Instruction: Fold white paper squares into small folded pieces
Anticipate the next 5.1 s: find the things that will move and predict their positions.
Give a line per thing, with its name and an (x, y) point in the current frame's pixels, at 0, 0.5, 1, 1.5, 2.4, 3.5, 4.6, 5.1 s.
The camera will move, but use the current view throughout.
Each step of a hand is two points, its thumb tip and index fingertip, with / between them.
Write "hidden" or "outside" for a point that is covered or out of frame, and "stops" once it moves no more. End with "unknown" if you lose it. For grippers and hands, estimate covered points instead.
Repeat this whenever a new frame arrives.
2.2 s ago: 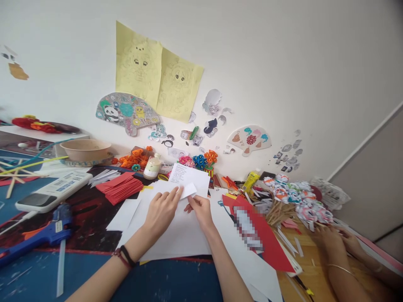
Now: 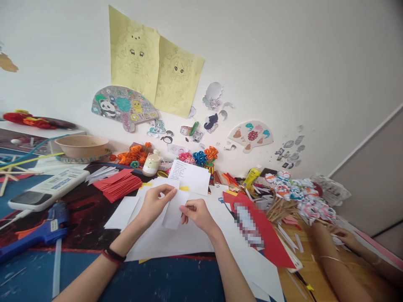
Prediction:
white paper square being folded: (176, 209) (179, 209) (181, 205) (185, 201) (181, 205) (185, 204) (185, 221) (173, 193)
left hand: (176, 189)/(176, 194) (178, 193)/(172, 204) (179, 197)/(171, 210) (180, 199)/(173, 211) (177, 199)/(174, 206) (171, 200)/(172, 203) (178, 204)/(176, 211) (164, 185)/(163, 192)
right hand: (182, 206)/(182, 216) (183, 205)/(187, 216) (186, 202)/(189, 213) (190, 198)/(191, 210) (184, 205)/(184, 210) (192, 197)/(195, 204) (184, 207)/(183, 211) (186, 203)/(182, 200)

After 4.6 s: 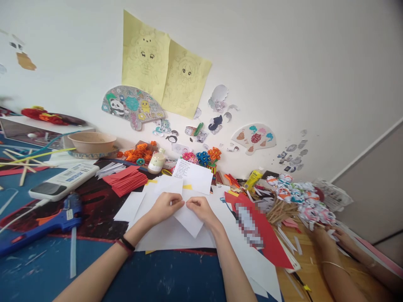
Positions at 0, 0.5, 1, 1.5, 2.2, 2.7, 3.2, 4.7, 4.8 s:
white paper square being folded: (188, 217) (178, 191) (189, 197) (188, 199) (187, 190) (187, 190) (187, 193) (183, 196) (184, 196)
left hand: (183, 200)/(181, 207) (170, 183)/(169, 189) (181, 189)/(177, 196) (185, 201)/(178, 203) (185, 199)/(181, 208) (185, 199)/(182, 208) (184, 199)/(179, 209) (180, 193)/(174, 204) (179, 192)/(175, 203)
right hand: (188, 204)/(187, 208) (190, 201)/(187, 197) (187, 207)/(185, 197) (193, 196)/(193, 200) (188, 202)/(188, 207) (188, 202)/(188, 209) stops

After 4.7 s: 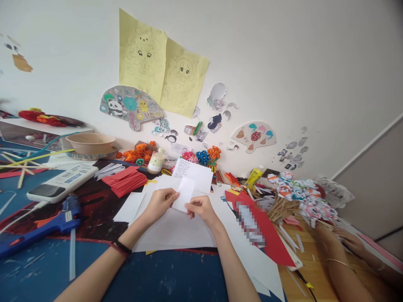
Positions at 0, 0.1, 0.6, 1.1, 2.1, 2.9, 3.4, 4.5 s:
white paper square being folded: (183, 195) (184, 195) (183, 198) (182, 200) (176, 202) (182, 195) (183, 205) (191, 203)
left hand: (180, 192)/(174, 204) (179, 192)/(175, 202) (180, 192)/(177, 198) (178, 191)/(176, 196) (178, 189)/(170, 198) (178, 189)/(177, 195) (181, 195)/(180, 202) (181, 193)/(179, 201)
right hand: (187, 204)/(187, 211) (187, 204)/(187, 211) (186, 207)/(188, 214) (183, 211)/(185, 217) (180, 212)/(182, 219) (182, 205)/(184, 212) (190, 200)/(184, 195) (198, 194)/(198, 197)

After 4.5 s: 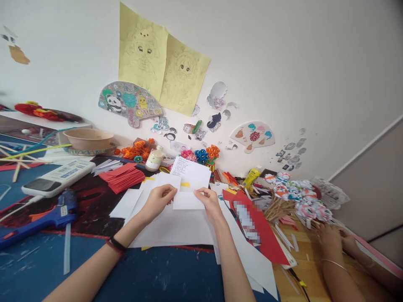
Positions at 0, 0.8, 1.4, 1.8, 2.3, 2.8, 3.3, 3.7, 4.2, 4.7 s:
white paper square being folded: (188, 200) (186, 209) (181, 215) (180, 219) (201, 200) (183, 204) (184, 209) (185, 214) (182, 212) (169, 192)
left hand: (178, 190)/(176, 198) (180, 196)/(179, 200) (181, 201)/(181, 206) (182, 204)/(182, 211) (169, 195)/(168, 202) (173, 190)/(173, 196) (176, 193)/(174, 199) (181, 195)/(179, 201) (175, 192)/(173, 199) (162, 181)/(162, 182)
right hand: (196, 192)/(195, 195) (188, 200)/(186, 202) (185, 203)/(184, 205) (184, 205)/(182, 206) (205, 191)/(205, 193) (190, 199)/(190, 200) (187, 199)/(185, 199) (185, 202)/(184, 202) (187, 205)/(186, 205) (184, 204)/(182, 189)

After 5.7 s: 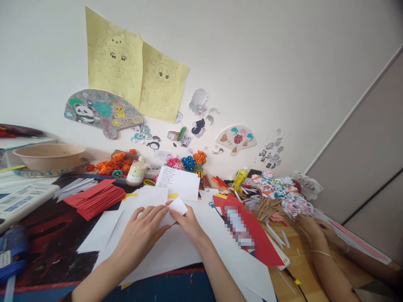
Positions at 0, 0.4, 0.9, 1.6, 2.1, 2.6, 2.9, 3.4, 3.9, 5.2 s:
white paper square being folded: (173, 212) (172, 211) (165, 212) (164, 210) (169, 205) (167, 207) (168, 211) (167, 222) (170, 222) (164, 229)
left hand: (167, 223)/(171, 207) (169, 225)/(170, 210) (163, 218)/(167, 216) (159, 209)/(155, 218) (162, 214)/(164, 203) (160, 212)/(167, 202) (158, 211)/(163, 208) (163, 214)/(163, 217) (160, 213)/(160, 220) (162, 216)/(161, 226)
right hand: (172, 209)/(169, 202) (168, 214)/(167, 201) (168, 214)/(166, 201) (174, 211)/(169, 203) (168, 215)/(168, 203) (171, 214)/(166, 204) (170, 213)/(169, 204) (175, 210)/(174, 211) (180, 207)/(179, 210) (169, 220)/(165, 223)

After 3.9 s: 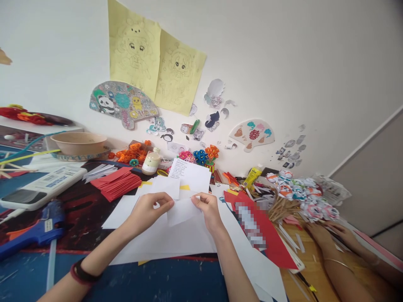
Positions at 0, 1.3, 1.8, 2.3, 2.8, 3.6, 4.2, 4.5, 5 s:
white paper square being folded: (183, 211) (177, 217) (177, 232) (188, 217) (189, 207) (176, 213) (175, 225) (168, 203) (172, 228)
left hand: (174, 202)/(174, 208) (176, 204)/(174, 213) (174, 216)/(171, 223) (170, 214)/(167, 222) (164, 201)/(159, 212) (170, 201)/(168, 205) (171, 205)/(169, 209) (163, 192)/(162, 196) (170, 214)/(172, 220)
right hand: (193, 197)/(191, 200) (183, 209)/(178, 211) (184, 207)/(185, 211) (195, 200)/(195, 204) (198, 196)/(198, 201) (185, 203)/(184, 205) (181, 213)/(180, 215) (190, 200)/(187, 204) (176, 211)/(175, 214)

